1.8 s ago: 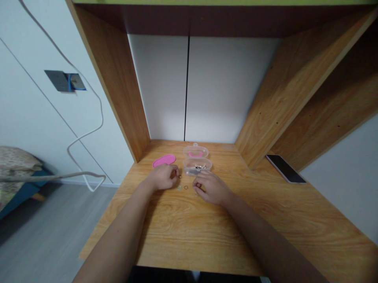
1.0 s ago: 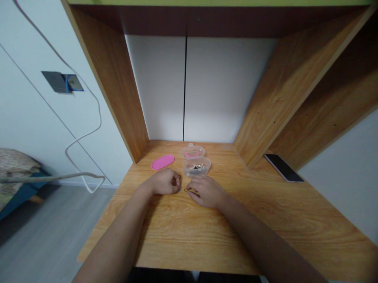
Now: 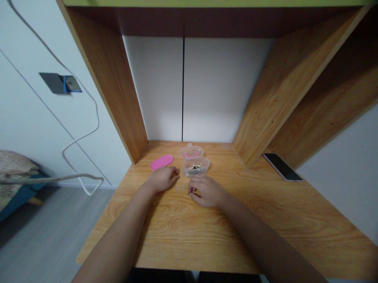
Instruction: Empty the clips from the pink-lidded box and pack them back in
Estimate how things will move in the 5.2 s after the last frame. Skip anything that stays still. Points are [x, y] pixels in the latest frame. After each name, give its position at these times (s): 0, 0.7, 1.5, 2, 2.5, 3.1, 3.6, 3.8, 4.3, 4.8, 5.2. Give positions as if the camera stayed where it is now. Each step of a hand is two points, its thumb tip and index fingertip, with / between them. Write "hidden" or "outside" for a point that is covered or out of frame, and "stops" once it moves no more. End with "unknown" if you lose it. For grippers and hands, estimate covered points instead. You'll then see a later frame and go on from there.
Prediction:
pink oval tray: [162, 162] [162, 162] [162, 162] [162, 162] [162, 162] [162, 162] [162, 162] [162, 162] [164, 161] [175, 155] [191, 163]
small black hair tie: [190, 192] [190, 179] [193, 174] [194, 174] [194, 174] [194, 177] [191, 181] [190, 182] [187, 185] stops
left hand: [178, 177]/[177, 175] [184, 177]/[184, 177] [191, 173]/[192, 172] [192, 174]/[192, 172] [194, 176]/[192, 170] [193, 179]/[194, 175] [187, 187]/[193, 189] [186, 186]/[191, 187] [167, 163]/[157, 152] [176, 160]/[171, 148] [188, 171]/[188, 158]
right hand: [193, 194]/[191, 194] [195, 182]/[193, 183] [197, 176]/[193, 175] [197, 174]/[192, 172] [196, 175]/[195, 175] [199, 173]/[195, 173] [205, 171]/[202, 165] [202, 171]/[201, 166] [201, 173]/[202, 167] [200, 174]/[201, 164] [199, 175]/[204, 157]

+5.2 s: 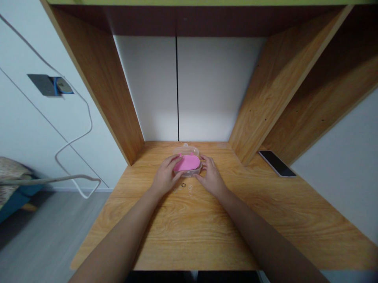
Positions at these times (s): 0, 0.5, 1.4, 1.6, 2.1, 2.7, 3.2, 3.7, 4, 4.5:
left hand: [184, 171]/[184, 158] [185, 173]/[189, 165] [182, 173]/[188, 165] [182, 174]/[188, 164] [184, 173]/[181, 156] [184, 173]/[181, 156] [184, 174]/[184, 158] [180, 182]/[178, 184] [182, 187]/[183, 184] [182, 189]/[182, 188]
right hand: [195, 174]/[200, 156] [195, 174]/[193, 159] [194, 172]/[192, 162] [194, 173]/[192, 161] [195, 173]/[192, 161] [195, 173]/[192, 160] [196, 173]/[192, 161] [195, 182]/[192, 182] [194, 185]/[193, 187] [194, 184]/[193, 186]

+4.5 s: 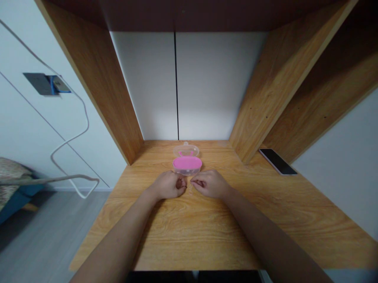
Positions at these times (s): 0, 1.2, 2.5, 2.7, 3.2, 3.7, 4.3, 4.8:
small black hair tie: hidden [190, 181] [197, 164] stops
left hand: [183, 188]/[183, 187] [189, 184]/[187, 182] [183, 174]/[185, 173] [182, 172]/[183, 170] [180, 169]/[181, 167] [181, 177]/[183, 176] [182, 186]/[184, 185] [183, 186]/[185, 187]
right hand: [194, 183]/[193, 185] [196, 184]/[193, 184] [201, 164]/[200, 165] [200, 164]/[200, 166] [200, 164]/[200, 165] [194, 185]/[191, 185] stops

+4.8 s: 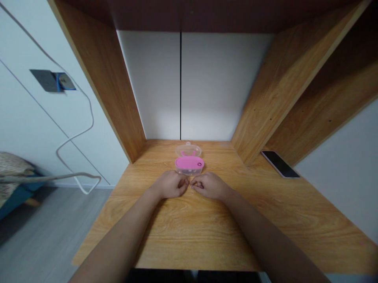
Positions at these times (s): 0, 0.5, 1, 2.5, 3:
small white hair tie: hidden [191, 183] [191, 177] [192, 173] [192, 173]
left hand: [185, 186]/[186, 187] [191, 186]/[189, 187] [191, 180]/[189, 182] [191, 176]/[192, 176] [191, 177]/[193, 176]
right hand: [194, 187]/[193, 187] [193, 183]/[192, 182] [195, 179]/[192, 178] [196, 174]/[193, 173] [195, 175]/[191, 173]

